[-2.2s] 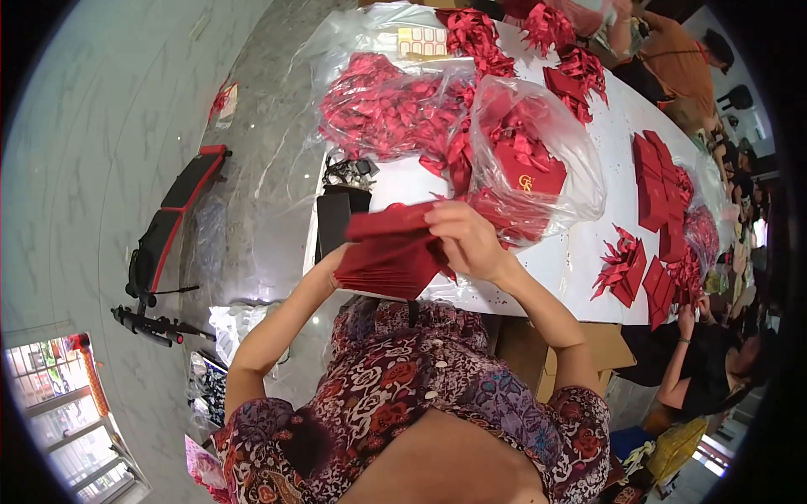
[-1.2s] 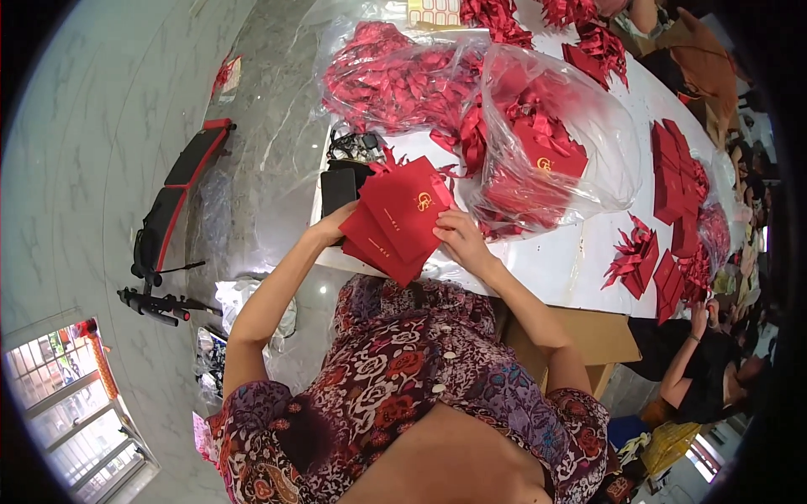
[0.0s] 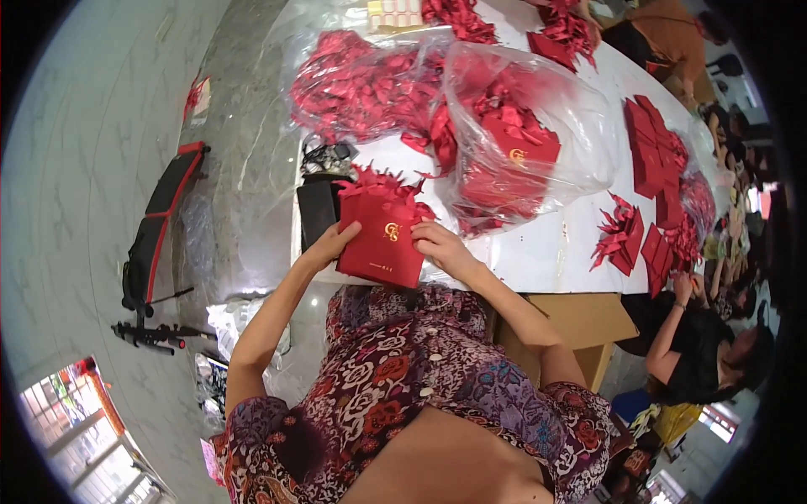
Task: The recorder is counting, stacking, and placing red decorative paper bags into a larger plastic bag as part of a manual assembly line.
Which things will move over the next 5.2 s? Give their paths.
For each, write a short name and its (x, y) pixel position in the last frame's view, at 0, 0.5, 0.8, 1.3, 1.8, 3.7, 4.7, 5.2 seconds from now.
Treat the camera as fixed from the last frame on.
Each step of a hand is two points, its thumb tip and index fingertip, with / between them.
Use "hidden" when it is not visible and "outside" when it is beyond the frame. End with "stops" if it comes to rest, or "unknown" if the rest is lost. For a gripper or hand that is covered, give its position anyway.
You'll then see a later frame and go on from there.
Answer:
stack of red paper bags: (382, 232) (385, 228) (388, 229) (388, 227) (389, 220) (416, 233) (416, 212) (577, 194)
large clear plastic packing bag: (523, 136) (523, 136) (523, 136) (523, 136) (523, 136) (523, 136) (523, 136) (499, 129)
left hand: (358, 223)/(365, 225) (364, 223)/(367, 216) (353, 217)/(353, 216) (363, 222)/(362, 215) (375, 235)/(377, 218) (405, 211)/(418, 200) (391, 226)/(391, 196) (445, 139)/(419, 120)
right hand: (423, 251)/(418, 247) (424, 231)/(423, 227) (425, 230)/(427, 234) (416, 226)/(422, 223) (405, 236)/(420, 211) (424, 266)/(449, 237) (447, 243)/(484, 167) (620, 210)/(605, 190)

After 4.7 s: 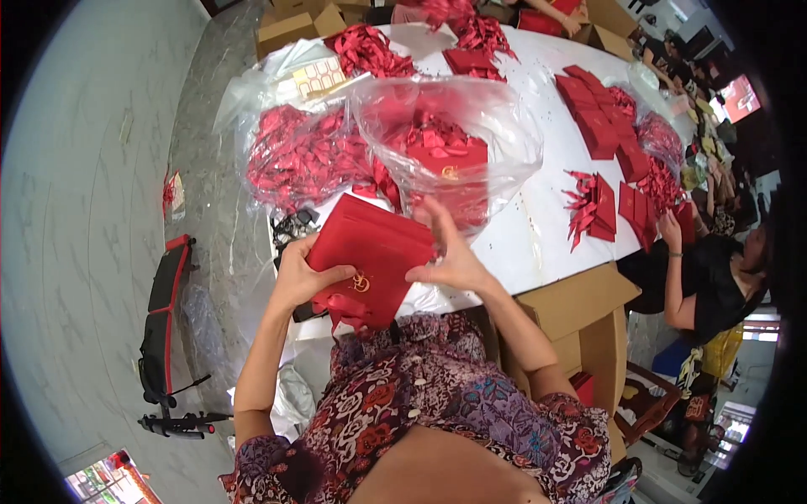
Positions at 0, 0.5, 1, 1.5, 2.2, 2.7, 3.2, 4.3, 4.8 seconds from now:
stack of red paper bags: (369, 258) (514, 192) (485, 157) (461, 187) (449, 195) (455, 209) (452, 216) (449, 226) (452, 224)
large clear plastic packing bag: (448, 149) (428, 159) (411, 162) (444, 169) (437, 190) (443, 195) (441, 200) (442, 218) (442, 203)
left hand: (352, 276)/(346, 250) (378, 186)/(357, 175) (427, 221)/(429, 197) (419, 252)/(417, 248) (419, 265)/(415, 264) (454, 208)/(450, 175) (449, 210)/(445, 172) (450, 205)/(444, 172) (449, 212)/(442, 179)
right hand: (403, 277)/(420, 199) (560, 190)/(542, 176) (524, 127)/(505, 127) (486, 166)/(472, 167) (462, 172)/(455, 176) (454, 180)/(450, 185) (465, 188)/(477, 184) (464, 295)/(465, 287) (524, 185)/(527, 198)

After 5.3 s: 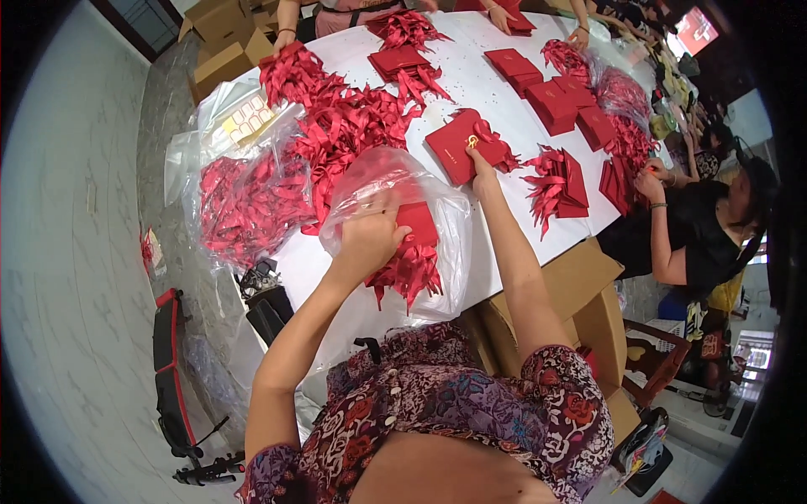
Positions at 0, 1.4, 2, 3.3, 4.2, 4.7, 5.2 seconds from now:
stack of red paper bags: (410, 239) hidden (386, 286) (403, 275) stops
stack of red paper bags: (465, 146) (395, 284) (385, 231) (359, 224) (385, 214) (394, 208) (391, 198)
large clear plastic packing bag: (398, 229) (398, 229) (398, 229) (398, 229) (398, 229) (387, 228) (384, 219)
left hand: (407, 231)/(396, 194) (415, 225)/(408, 191) (412, 234)/(407, 209) (354, 221)/(344, 191) (433, 255)/(415, 193) (426, 261)/(409, 198) (434, 258)/(413, 195)
right hand: (466, 148)/(472, 155) (472, 249)/(440, 224) (457, 203)/(435, 183) (417, 202)/(412, 179) (440, 186)/(440, 176) (427, 176)/(425, 164) (397, 131)/(400, 130)

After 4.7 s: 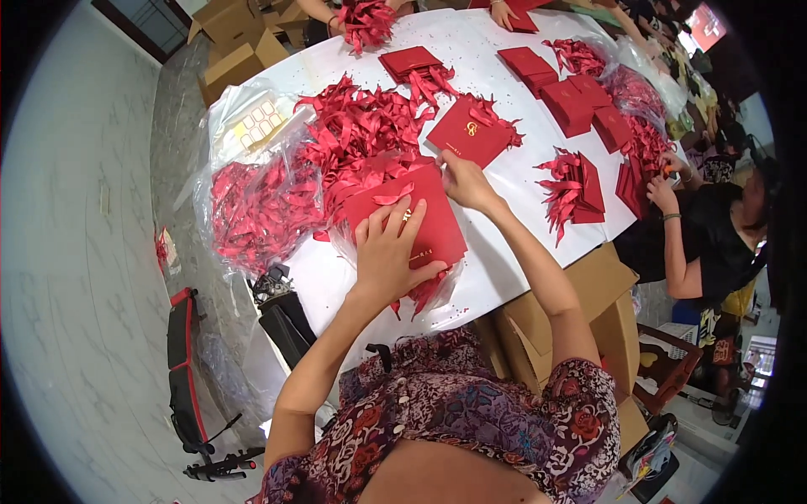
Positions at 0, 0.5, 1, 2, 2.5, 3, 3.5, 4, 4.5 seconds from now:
stack of red paper bags: (406, 222) (410, 217) (409, 223) (409, 216) (410, 203) (409, 205) (407, 198) (407, 201) (411, 208)
large clear plastic packing bag: (401, 233) (397, 222) (396, 212) (415, 224) (416, 215) (412, 219) (414, 219) (418, 219) (391, 215)
left hand: (440, 267)/(423, 204) (448, 264)/(427, 201) (453, 263)/(429, 204) (446, 250)/(426, 192) (446, 241)/(425, 184) (446, 236)/(425, 181) (443, 229)/(427, 180) (448, 237)/(435, 190) (443, 241)/(429, 186)
right hand: (442, 180)/(440, 168) (411, 134)/(414, 132) (364, 159)/(375, 157) (473, 159)/(468, 156) (420, 303)/(417, 289) (383, 311)/(379, 297) (375, 275)/(370, 268) (349, 202)/(347, 198) (509, 148)/(518, 159)

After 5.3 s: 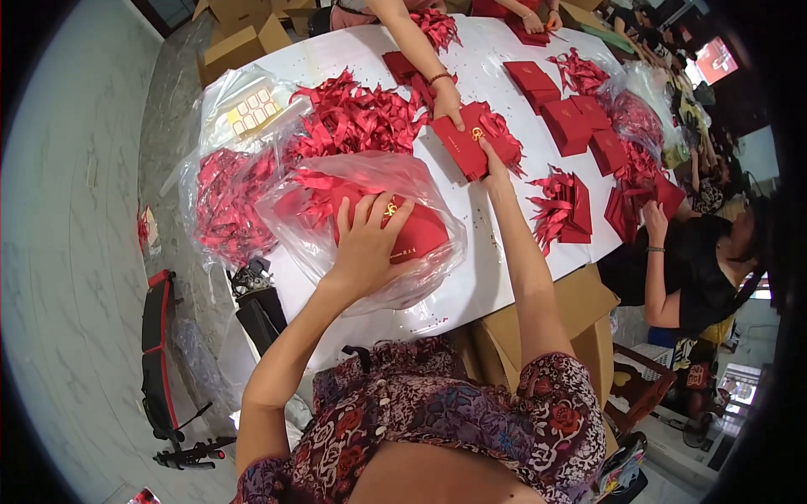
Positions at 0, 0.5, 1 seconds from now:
stack of red paper bags: (475, 139) (489, 222) (486, 247)
right hand: (478, 138)/(480, 138) (482, 228)/(511, 208) (460, 243)/(491, 217)

